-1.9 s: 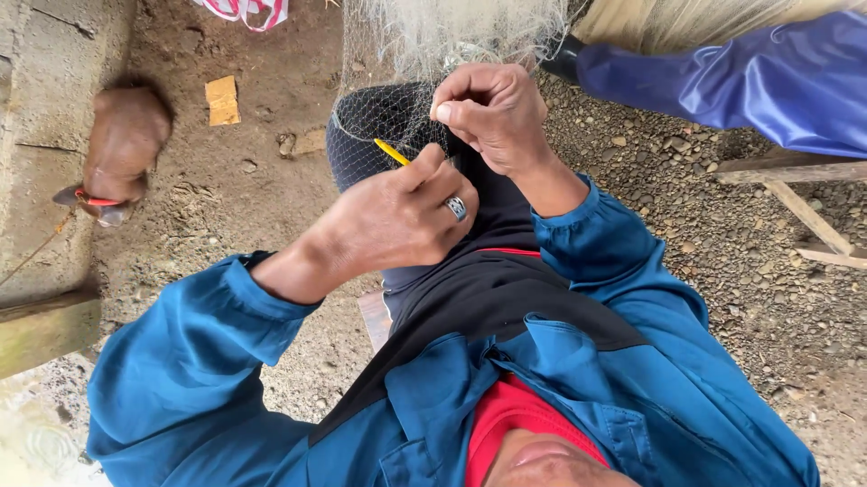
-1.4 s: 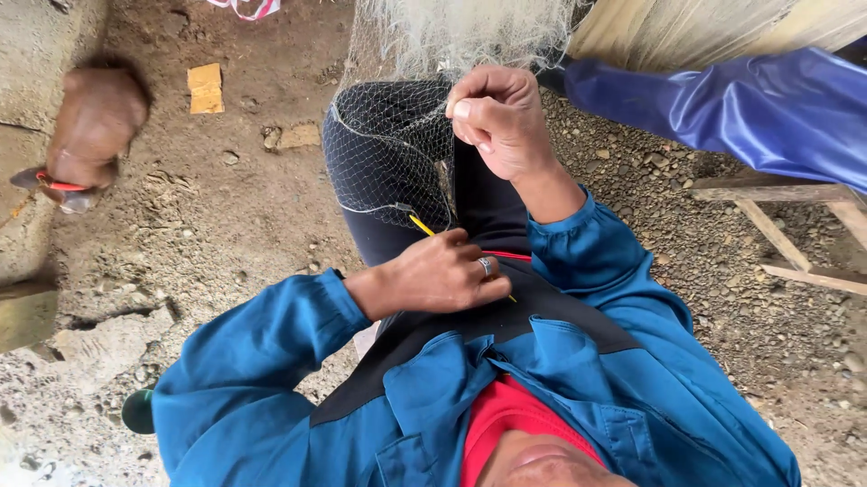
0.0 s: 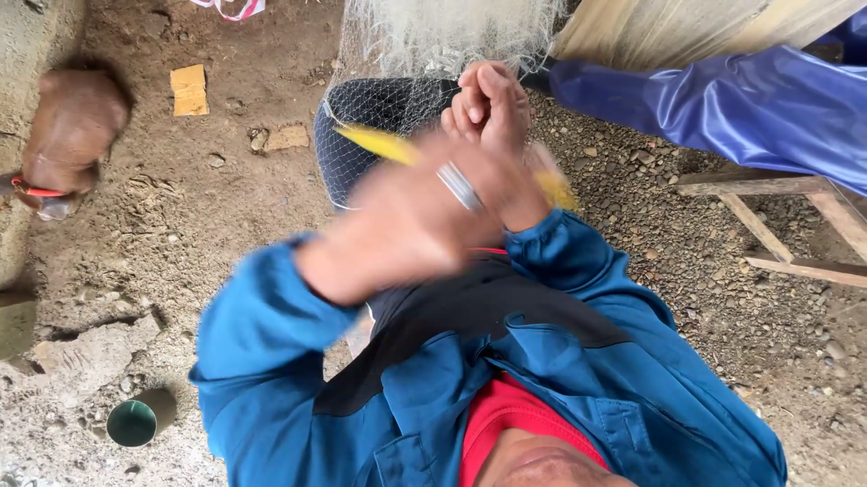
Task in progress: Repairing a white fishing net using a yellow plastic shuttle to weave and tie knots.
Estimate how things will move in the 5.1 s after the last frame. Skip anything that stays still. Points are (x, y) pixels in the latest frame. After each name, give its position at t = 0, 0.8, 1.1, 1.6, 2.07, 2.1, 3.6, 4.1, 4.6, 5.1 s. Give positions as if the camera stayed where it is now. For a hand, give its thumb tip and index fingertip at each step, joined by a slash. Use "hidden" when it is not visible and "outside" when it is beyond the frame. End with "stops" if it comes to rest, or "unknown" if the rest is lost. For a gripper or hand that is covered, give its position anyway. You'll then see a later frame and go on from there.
yellow plastic netting shuttle: (454, 165) (378, 53) (410, 90) (400, 93) (490, 265) (491, 267) (529, 288) (438, 133) (438, 123) (429, 107)
white fishing net: (431, 70) (456, 65) (449, 58) (439, 69) (430, 88) (430, 89) (435, 88) (444, 76) (445, 66) (448, 44)
left hand: (514, 194)/(537, 180) (431, 72)/(456, 71) (457, 108)/(482, 96) (452, 154)/(484, 158) (520, 280)/(528, 276) (519, 283)/(529, 277) (539, 297)/(574, 286) (437, 143)/(445, 115) (440, 124)/(452, 112) (457, 95)/(452, 81)
right hand: (488, 75)/(468, 80) (483, 93)/(469, 105) (475, 102)/(463, 108) (473, 122)/(461, 131) (475, 121)/(453, 119) (475, 121)/(453, 119) (497, 104)/(487, 106) (508, 100)/(491, 120) (497, 104)/(471, 114) (461, 109)/(449, 99)

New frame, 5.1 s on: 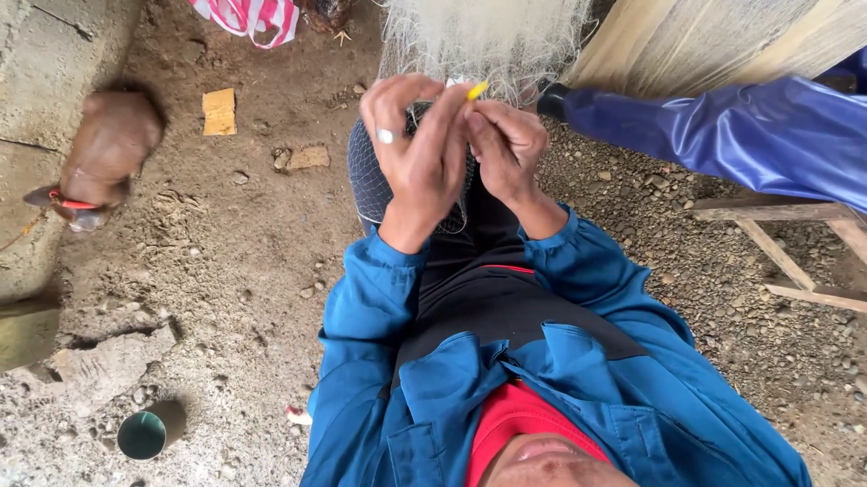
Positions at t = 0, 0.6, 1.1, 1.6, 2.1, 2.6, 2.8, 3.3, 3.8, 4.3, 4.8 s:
yellow plastic netting shuttle: (440, 115) (325, 111) (356, 94) (383, 58) (426, 148) (485, 282) (489, 282) (482, 271) (440, 245) (357, 238) (446, 269)
white fishing net: (461, 61) (457, 84) (457, 87) (474, 85) (457, 84) (442, 100) (441, 102) (442, 103) (449, 98) (448, 92) (434, 95)
left hand: (467, 105)/(462, 92) (313, 124)/(302, 104) (409, 89)/(429, 82) (435, 78)/(439, 81) (472, 183)/(498, 172) (513, 306)/(518, 294) (514, 306)/(519, 291) (510, 287)/(508, 277) (474, 255)/(480, 242) (389, 237)/(386, 241) (494, 275)/(507, 256)
right hand: (470, 121)/(460, 111) (477, 107)/(459, 116) (486, 115)/(466, 117) (486, 121)/(469, 116) (479, 125)/(465, 125) (495, 128)/(474, 125) (491, 135)/(476, 129) (491, 143)/(483, 142) (517, 93)/(513, 95) (425, 131)/(422, 133) (448, 102)/(439, 104)

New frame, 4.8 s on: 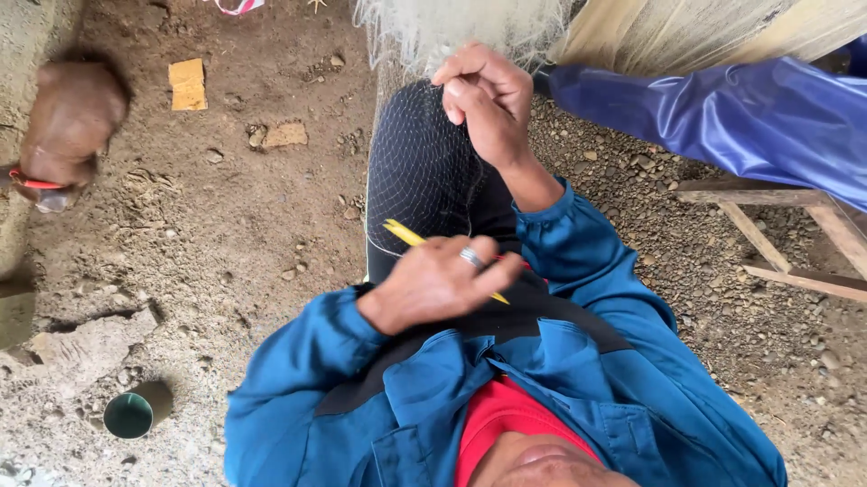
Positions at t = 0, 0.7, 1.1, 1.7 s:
yellow plastic netting shuttle: (446, 261) (605, 253) (619, 247) (472, 189)
white fishing net: (436, 74) (455, 69) (457, 67) (467, 40)
left hand: (495, 267)/(510, 249) (659, 257)/(688, 241) (673, 260)/(706, 233) (541, 206)/(577, 136)
right hand: (451, 83)/(441, 85) (514, 71)/(540, 32) (519, 67)/(545, 13) (464, 67)/(466, 59)

